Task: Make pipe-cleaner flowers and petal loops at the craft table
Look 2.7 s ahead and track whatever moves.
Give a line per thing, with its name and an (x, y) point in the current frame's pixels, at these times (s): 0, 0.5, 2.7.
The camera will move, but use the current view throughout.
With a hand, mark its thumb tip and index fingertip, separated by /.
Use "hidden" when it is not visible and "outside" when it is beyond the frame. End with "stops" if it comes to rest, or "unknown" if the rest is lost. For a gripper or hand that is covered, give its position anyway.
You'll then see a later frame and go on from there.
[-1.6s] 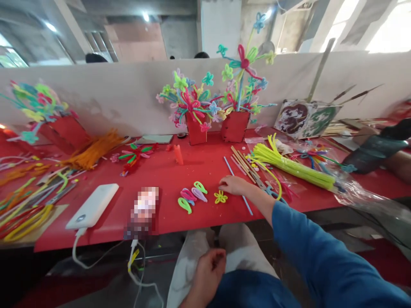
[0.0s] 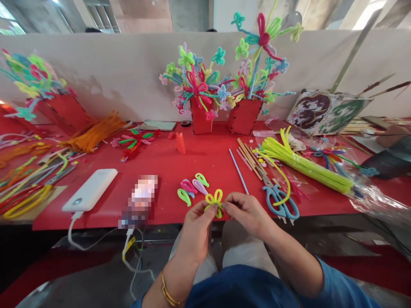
yellow pipe-cleaner flower: (215, 203) (216, 202) (226, 182)
single curved yellow pipe cleaner: (286, 181) (286, 181) (298, 183)
left hand: (218, 204)/(217, 206) (218, 205)/(220, 206) (216, 232)/(215, 233)
right hand: (223, 203)/(227, 213) (223, 201)/(228, 211) (284, 165)/(281, 165)

